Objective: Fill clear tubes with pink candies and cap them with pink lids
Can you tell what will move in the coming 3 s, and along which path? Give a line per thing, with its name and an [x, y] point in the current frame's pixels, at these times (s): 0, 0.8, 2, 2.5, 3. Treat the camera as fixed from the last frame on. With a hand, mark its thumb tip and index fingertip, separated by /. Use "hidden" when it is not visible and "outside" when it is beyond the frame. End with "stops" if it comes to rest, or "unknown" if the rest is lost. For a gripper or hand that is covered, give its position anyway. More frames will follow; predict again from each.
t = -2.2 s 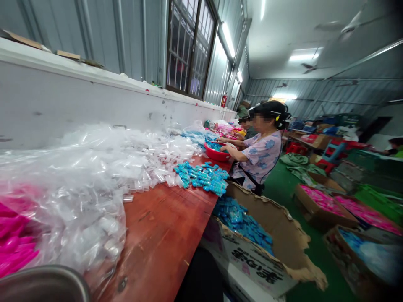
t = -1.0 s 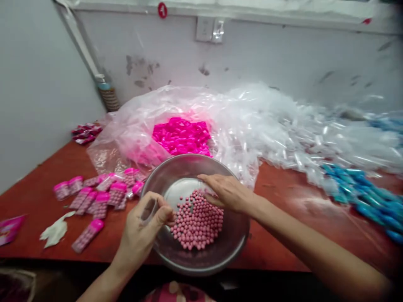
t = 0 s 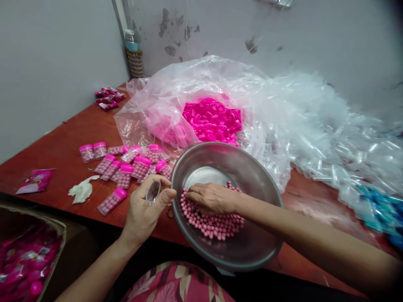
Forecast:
clear plastic tube: [153, 191] hidden hidden hidden [220, 197]
clear plastic tube: hidden [238, 189] [217, 184] [221, 188] [215, 186]
left hand: [174, 189]/[169, 186] [238, 193]/[230, 167] [225, 186]/[223, 180] [225, 192]/[231, 181] [216, 188]/[218, 182]
right hand: [196, 205]/[189, 201] [241, 203]/[232, 179] [227, 182]/[223, 184] [238, 176]/[231, 173] [242, 138]/[243, 141]

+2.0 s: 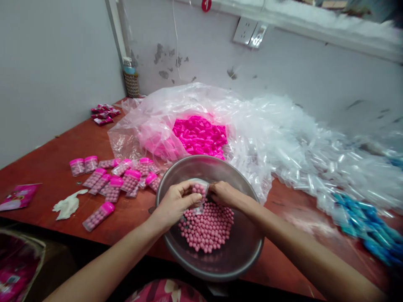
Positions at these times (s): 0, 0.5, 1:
right hand: [213, 192]/[210, 193] [215, 185]/[211, 183] [227, 150]/[227, 153]

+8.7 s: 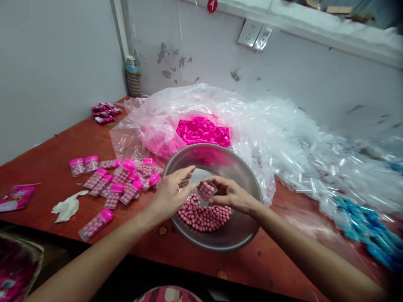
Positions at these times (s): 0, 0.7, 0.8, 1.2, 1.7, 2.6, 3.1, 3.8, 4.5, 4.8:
clear plastic tube: [207, 190] [207, 191] [206, 190] [202, 186] [208, 181] [214, 190] [208, 197] [212, 198] [205, 185] [143, 172]
pink flip lid: hidden hidden hidden hidden [235, 167] [229, 189] [219, 194] [228, 196] [213, 180] [150, 164]
left hand: [195, 183]/[197, 167] [212, 191]/[210, 187] [212, 191]/[210, 185] [206, 186]/[205, 180] [210, 180]/[212, 175] [217, 188]/[218, 183] [210, 196]/[216, 192] [214, 197]/[221, 190] [203, 185]/[205, 174] [153, 163]/[151, 152]
right hand: [209, 202]/[201, 185] [241, 145]/[236, 145] [237, 142]/[232, 142] [225, 140]/[222, 140] [239, 160]/[228, 151] [226, 189]/[222, 174] [224, 201]/[216, 190] [238, 191]/[229, 186] [225, 181]/[213, 175] [198, 194]/[195, 187]

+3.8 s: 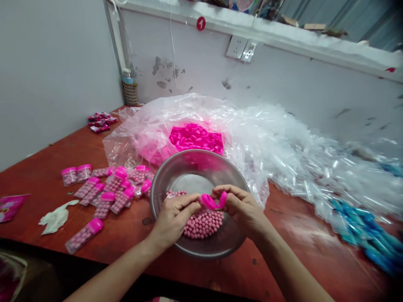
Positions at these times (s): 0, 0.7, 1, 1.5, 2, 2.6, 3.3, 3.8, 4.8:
clear plastic tube: hidden hidden [175, 201] [186, 189] [185, 189] [184, 189] [208, 192] [199, 188] [198, 189]
clear plastic tube: [198, 204] [192, 190] [133, 180] [111, 184] [111, 184] hidden hidden hidden hidden
pink flip lid: [213, 201] [199, 186] [140, 171] [115, 173] [115, 173] hidden hidden hidden hidden
left hand: [201, 203]/[208, 196] [189, 191]/[192, 179] [143, 170]/[142, 159] [160, 198]/[156, 179] [143, 207]/[139, 187] [122, 203]/[114, 185] [207, 194]/[209, 187] [202, 189]/[196, 180] [199, 187]/[199, 183]
right hand: [224, 195]/[217, 191] [211, 186]/[201, 181] [189, 201]/[187, 193] [190, 193]/[186, 189] [178, 204]/[172, 204] [187, 199]/[182, 178] [210, 196]/[203, 180] [214, 203]/[217, 197] [234, 144]/[232, 146]

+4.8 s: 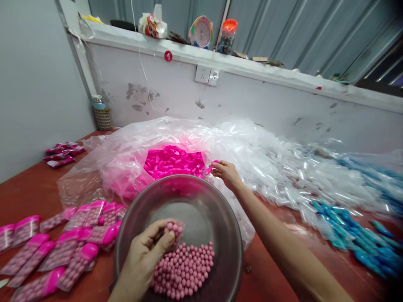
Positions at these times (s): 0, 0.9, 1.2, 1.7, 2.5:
clear plastic tube: [173, 233] [200, 256] [198, 259] [202, 287] [197, 292]
pink flip lid: [211, 168] [215, 214] [217, 251] [213, 279] [210, 284]
left hand: [174, 231]/[176, 222] [204, 249]/[203, 242] [204, 258]/[207, 246] [209, 285]/[221, 276] [206, 289]/[220, 283]
right hand: [211, 164]/[211, 166] [215, 253]/[203, 242] [222, 258]/[214, 242] [221, 287]/[209, 285] [212, 283]/[198, 265]

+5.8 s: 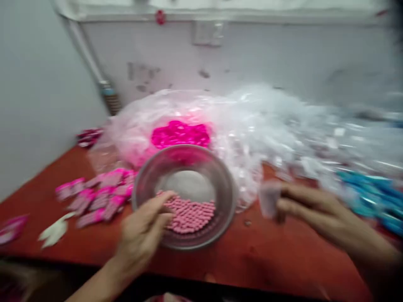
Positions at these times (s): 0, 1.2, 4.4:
left hand: [176, 213]/[178, 195] [130, 217]/[129, 203] unknown
right hand: [274, 199]/[266, 203] [168, 199]/[168, 199] unknown

